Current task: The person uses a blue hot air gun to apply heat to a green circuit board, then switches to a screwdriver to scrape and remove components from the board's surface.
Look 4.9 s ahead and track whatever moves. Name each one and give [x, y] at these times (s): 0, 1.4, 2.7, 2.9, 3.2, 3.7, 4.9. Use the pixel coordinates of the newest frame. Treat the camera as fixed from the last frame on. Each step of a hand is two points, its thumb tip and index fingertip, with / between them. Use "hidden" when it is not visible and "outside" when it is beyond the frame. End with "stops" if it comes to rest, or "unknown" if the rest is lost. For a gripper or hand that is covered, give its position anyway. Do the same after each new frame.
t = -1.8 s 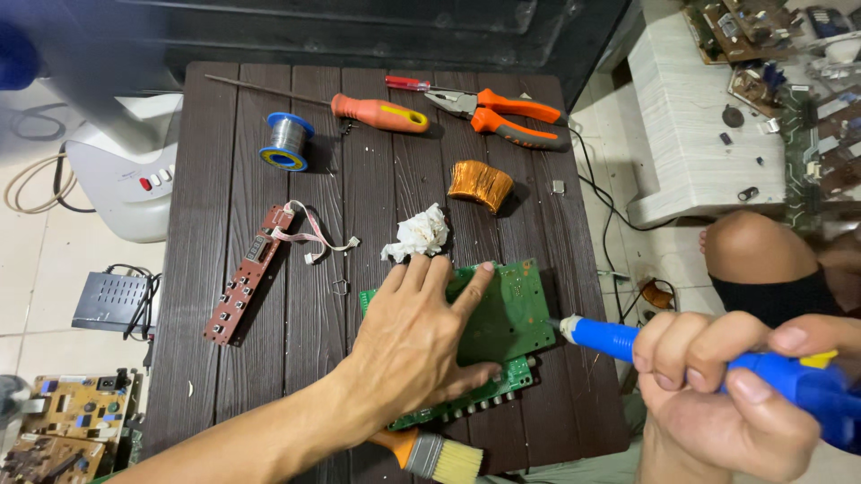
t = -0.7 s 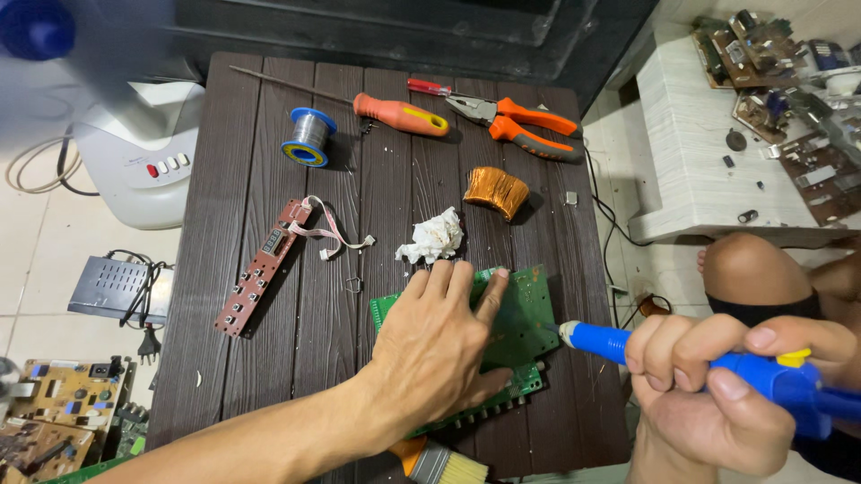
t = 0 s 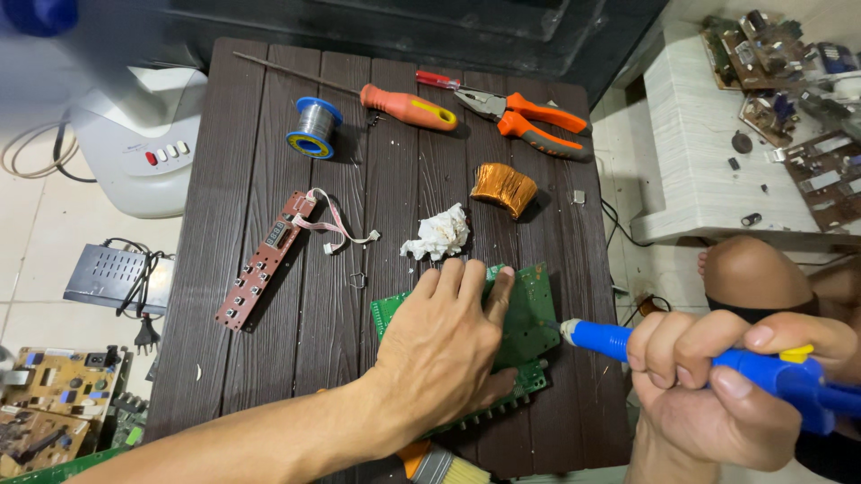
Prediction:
blue desoldering tool with yellow cap: [780, 380] [828, 386] [670, 370] [690, 383] [696, 392] [700, 403] [615, 459]
olive green circuit board: [471, 324] [485, 325] [505, 337] [515, 344] [517, 346] [518, 349] [484, 334]
left hand: [516, 376]/[506, 265] [515, 376]/[498, 270] [526, 397]/[528, 276] [526, 408]/[533, 282] [528, 410]/[535, 283] [535, 408]/[541, 288] outside/[572, 364]
right hand: [724, 380]/[733, 366] [789, 371]/[813, 339] [608, 359]/[611, 353] [623, 375]/[619, 360] [626, 384]/[625, 364] [628, 392]/[629, 375] [590, 480]/[614, 436]

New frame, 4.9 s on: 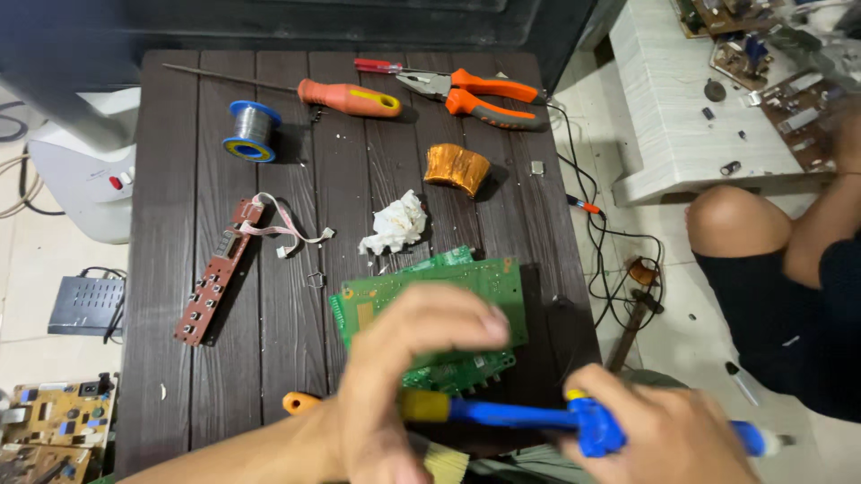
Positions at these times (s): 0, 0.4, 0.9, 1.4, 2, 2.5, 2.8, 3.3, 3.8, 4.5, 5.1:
blue desoldering tool with yellow cap: [592, 423] [523, 447] [529, 454] [854, 384] [776, 388] [745, 381] [723, 374] [697, 356] [689, 347] [696, 339] [720, 337]
left hand: [405, 475]/[491, 337] [473, 479]/[506, 445] outside/[515, 466] [498, 360]/[483, 261] [482, 365]/[478, 268] [479, 361]/[476, 266] stops
right hand: [570, 447]/[589, 401] [503, 440]/[516, 418] [520, 441]/[520, 441] [819, 395]/[803, 388] [755, 364]/[665, 382] [699, 355]/[634, 376] [682, 341]/[698, 325] [650, 316]/[684, 315] [643, 302]/[673, 298] [643, 297]/[678, 295] [656, 294]/[639, 328]

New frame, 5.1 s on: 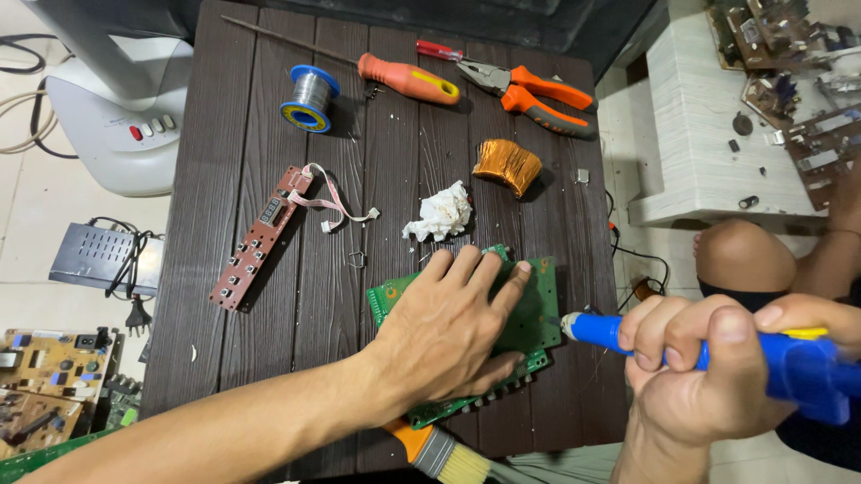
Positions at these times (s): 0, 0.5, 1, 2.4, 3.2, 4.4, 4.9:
blue desoldering tool with yellow cap: [798, 368] [825, 387] [715, 361] [697, 371] [702, 370] [585, 310] [605, 269]
olive green circuit board: [472, 317] [476, 315] [523, 316] [500, 353] [502, 356] [445, 327] [446, 317]
left hand: [521, 358]/[524, 264] [525, 357]/[525, 262] [560, 384]/[550, 262] [573, 398]/[564, 291] [567, 400]/[559, 288] [484, 403]/[491, 299] [489, 356]/[488, 297]
right hand: [732, 318]/[704, 349] [850, 416]/[801, 399] [630, 376]/[620, 334] [596, 383]/[608, 376] [617, 388]/[612, 367] [551, 349]/[585, 319] [573, 267]/[588, 255]

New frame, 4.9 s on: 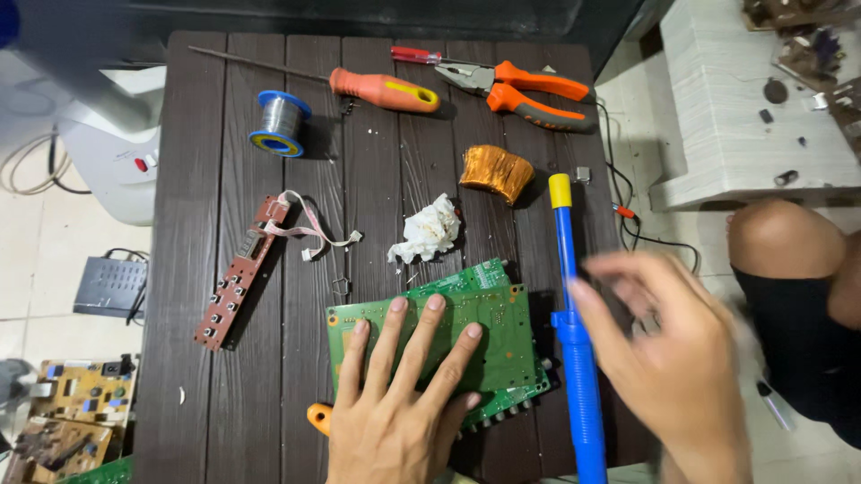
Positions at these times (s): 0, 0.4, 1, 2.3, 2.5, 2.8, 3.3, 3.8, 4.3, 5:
olive green circuit board: [433, 347] [431, 349] [431, 350] [462, 291] [467, 296] [473, 337] [465, 343] [464, 337] stops
orange-handled screwdriver-like file: [330, 81] [330, 81] [483, 37] [618, 369] [639, 368] [605, 309] [553, 335] [529, 369] [536, 394] [586, 378]
left hand: [482, 387]/[476, 324] [480, 391]/[474, 322] [473, 399]/[476, 326] [519, 335]/[446, 209] [530, 357]/[430, 210] [521, 328]/[482, 250] [472, 277]/[476, 275] [463, 259]/[469, 262] [460, 253]/[472, 254] [463, 261]/[467, 265]
right hand: [568, 287]/[584, 272] [412, 100]/[404, 57] [598, 132]/[602, 88] [619, 399]/[624, 366] [598, 400]/[605, 373] [549, 332]/[566, 341] [563, 380]/[574, 298] [538, 405]/[534, 346] [547, 444]/[536, 380] [579, 414]/[590, 353]

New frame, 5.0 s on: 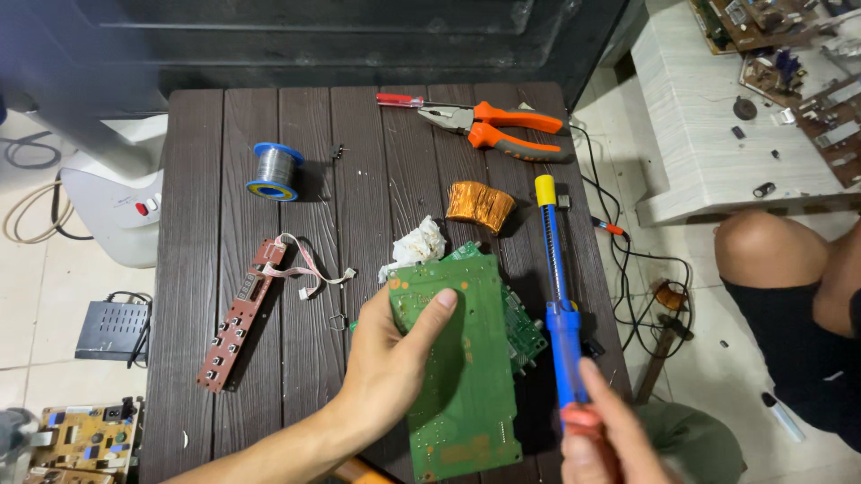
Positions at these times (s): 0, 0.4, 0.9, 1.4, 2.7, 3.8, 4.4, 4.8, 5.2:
olive green circuit board: [455, 366] [463, 398] [450, 415] stops
orange-handled screwdriver-like file: [577, 401] [572, 407] [715, 320] [636, 219] [646, 212] [641, 218] [649, 217] [661, 218] [718, 293]
left hand: [450, 295]/[454, 298] [473, 329]/[457, 342] [484, 330]/[467, 357] [489, 327]/[452, 363] [492, 330]/[458, 366] [493, 332]/[465, 368] [492, 333]/[458, 369] stops
right hand: [574, 438]/[581, 375] [567, 396]/[556, 364] [659, 301]/[696, 326] [586, 220]/[621, 241] [591, 225]/[623, 248] [600, 231]/[631, 254] [602, 230]/[632, 255] [607, 232]/[639, 258] [673, 278]/[690, 312]

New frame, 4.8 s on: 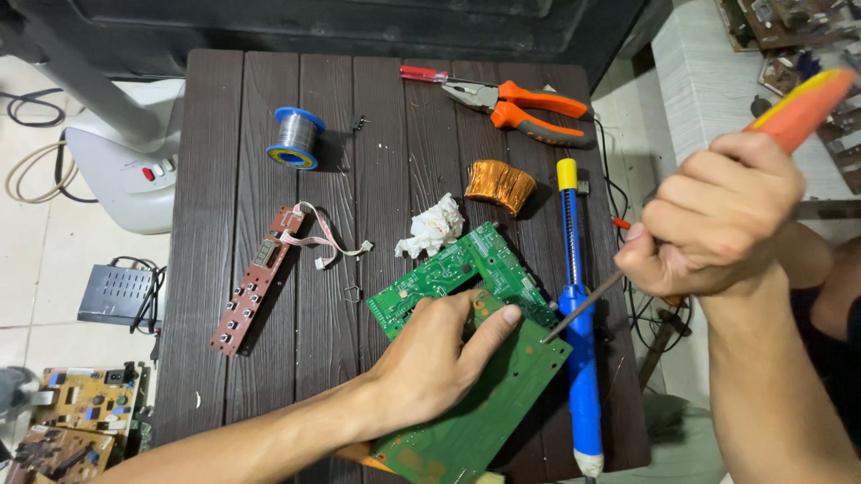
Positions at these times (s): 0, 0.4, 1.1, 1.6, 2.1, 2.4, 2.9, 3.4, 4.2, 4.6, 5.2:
olive green circuit board: [468, 395] [468, 392] [470, 400] [475, 399] [474, 401] [479, 406] [473, 406] [473, 405] [475, 410] [476, 410] [481, 417]
orange-handled screwdriver-like file: [700, 204] [746, 283] [603, 444] [550, 439] [549, 443] [629, 450] [745, 338] [711, 249] [676, 220] [680, 206] [702, 201]
left hand: [514, 312]/[479, 349] [511, 309]/[478, 345] [532, 356]/[488, 381] [516, 349]/[488, 375] [515, 352]/[488, 375] [529, 358]/[507, 367] [530, 368]/[526, 349] [531, 367]/[507, 360] [537, 373]/[486, 371] [538, 374]/[489, 373] [542, 384]/[495, 382]
right hand: [642, 215]/[671, 244] [702, 266]/[713, 301] [600, 430]/[595, 353] [553, 414]/[563, 350] [551, 411]/[558, 351] [614, 421]/[598, 371] [585, 375]/[624, 347] [527, 317]/[586, 303] [557, 250]/[595, 301] [558, 251]/[601, 296] [574, 253]/[612, 298]

